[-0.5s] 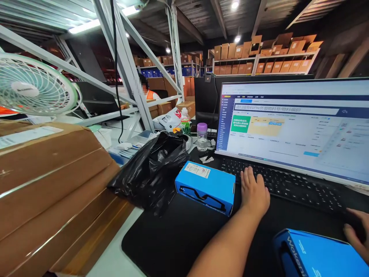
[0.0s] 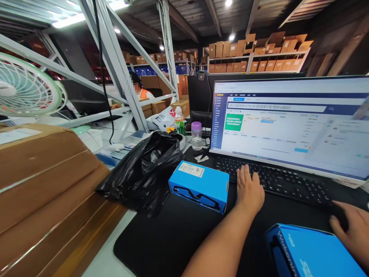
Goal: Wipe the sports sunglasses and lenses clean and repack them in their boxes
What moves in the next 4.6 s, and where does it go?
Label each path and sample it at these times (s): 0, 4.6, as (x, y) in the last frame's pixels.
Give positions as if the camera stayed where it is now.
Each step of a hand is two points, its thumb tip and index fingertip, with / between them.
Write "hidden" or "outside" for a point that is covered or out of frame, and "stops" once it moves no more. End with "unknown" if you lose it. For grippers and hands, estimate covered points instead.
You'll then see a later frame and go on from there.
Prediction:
black computer mouse: (338, 215) outside
right hand: (331, 217)/(329, 202) outside

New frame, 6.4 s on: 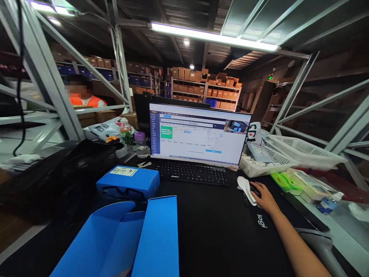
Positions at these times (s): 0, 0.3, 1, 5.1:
blue sunglasses box with loose flap: hidden hidden (130, 264) (117, 246)
right hand: (252, 191)/(250, 183) (251, 191)/(250, 183) (254, 189)/(253, 182) (138, 273)/(136, 222)

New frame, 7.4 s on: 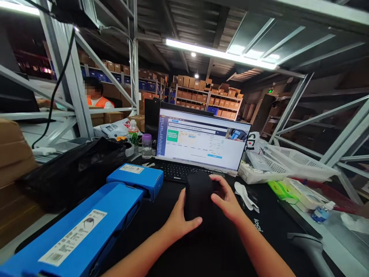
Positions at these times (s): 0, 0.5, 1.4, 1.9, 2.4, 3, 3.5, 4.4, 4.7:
black zippered glasses case: (200, 199) (207, 206) (166, 194) (176, 191) (183, 204) (189, 205) (199, 204) (192, 217) (191, 217)
grey drawstring pouch: hidden hidden hidden (174, 185) (187, 194) (224, 170) (221, 193) (219, 201) (219, 201)
black card with barcode label: hidden hidden hidden hidden hidden (196, 206) (196, 211) (194, 219) (194, 219)
left hand: (201, 217)/(193, 187) (197, 233)/(195, 195) (157, 185)/(170, 185) (178, 197)/(172, 188) (190, 220)/(189, 200) (187, 206)/(185, 201) (195, 216)/(193, 189) (194, 232)/(195, 242) (193, 234)/(194, 245)
right hand: (212, 194)/(208, 180) (216, 186)/(210, 190) (176, 238)/(173, 247) (194, 212)/(183, 200) (197, 210)/(195, 201) (232, 173)/(230, 175) (229, 188)/(228, 192) (207, 220)/(198, 214) (204, 219)/(201, 215)

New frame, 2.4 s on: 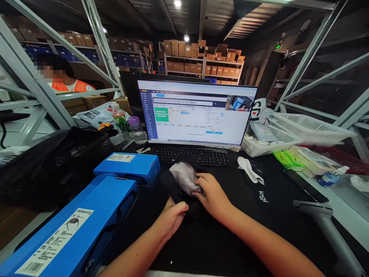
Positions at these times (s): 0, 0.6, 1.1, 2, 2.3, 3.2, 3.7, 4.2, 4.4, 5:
black zippered glasses case: (179, 191) (187, 189) (198, 187) (192, 200) (191, 199) (194, 197) (190, 196) (194, 190) (195, 190) hidden
grey drawstring pouch: (184, 177) (223, 148) (223, 170) (220, 179) (220, 179) (220, 179) (220, 179) (221, 183) (221, 178) (195, 210)
black card with barcode label: hidden (195, 189) (195, 193) (195, 201) (195, 201) (208, 178) (196, 195) (202, 192) (202, 192) hidden
left hand: (188, 206)/(187, 183) (186, 190)/(183, 184) (195, 199)/(190, 173) (195, 215)/(197, 223) (194, 217)/(197, 225) (193, 215)/(198, 219) (190, 212)/(198, 214) (190, 204)/(197, 203) (201, 208)/(202, 196) (187, 202)/(185, 184)
right hand: (196, 193)/(193, 184) (234, 150)/(232, 152) (230, 165)/(230, 169) (209, 199)/(199, 194) (206, 198)/(203, 194) (211, 177)/(211, 165) (201, 191)/(194, 188) (233, 201)/(225, 180) (230, 189)/(228, 180) (199, 217)/(195, 193)

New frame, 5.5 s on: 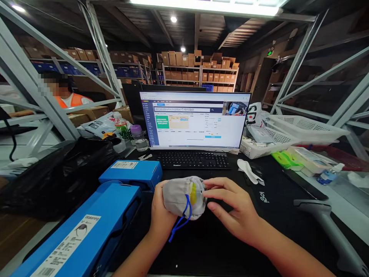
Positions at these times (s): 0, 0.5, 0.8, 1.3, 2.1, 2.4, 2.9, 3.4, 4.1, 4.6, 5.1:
grey drawstring pouch: (183, 197) (187, 195) (188, 195) (192, 198) (192, 202) (193, 198) (193, 195) (192, 195) (174, 187) (165, 183) (174, 184)
yellow lens in translucent sleeve: (194, 194) hidden hidden hidden hidden (218, 193) (218, 192) (219, 195) (215, 177) (221, 170) (218, 178)
left hand: (181, 196)/(172, 184) (177, 199)/(173, 185) (182, 201)/(175, 184) (183, 204)/(179, 186) (187, 204)/(181, 189) (186, 203)/(180, 188) (179, 203)/(179, 186) (186, 201)/(177, 182) (173, 197)/(161, 181) (158, 182)/(152, 176) unknown
right hand: (211, 203)/(203, 195) (216, 196)/(205, 185) (207, 205)/(203, 183) (207, 204)/(206, 183) (203, 210)/(201, 189) (212, 207)/(211, 186) (215, 206)/(217, 189) (216, 191)/(216, 199) (238, 174)/(231, 177) (236, 171)/(236, 174) (226, 176)/(229, 176)

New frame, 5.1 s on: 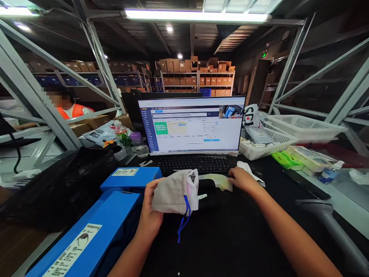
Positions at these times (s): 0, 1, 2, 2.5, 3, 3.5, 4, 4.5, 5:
grey drawstring pouch: (174, 189) (197, 191) (204, 216) (221, 243) (213, 237) (205, 236) stops
yellow lens in translucent sleeve: (218, 181) hidden (227, 182) stops
pink mirrored sports sunglasses: hidden hidden (248, 150) (224, 162) (218, 170) (207, 161) (209, 160) (210, 183) (208, 185)
right hand: (226, 179)/(228, 179) (216, 184)/(216, 180) (267, 154)/(267, 147) (242, 162)/(239, 157) (233, 165)/(230, 162) (224, 165)/(223, 170) (225, 171)/(221, 168) (230, 175)/(220, 172) (256, 158)/(253, 157)

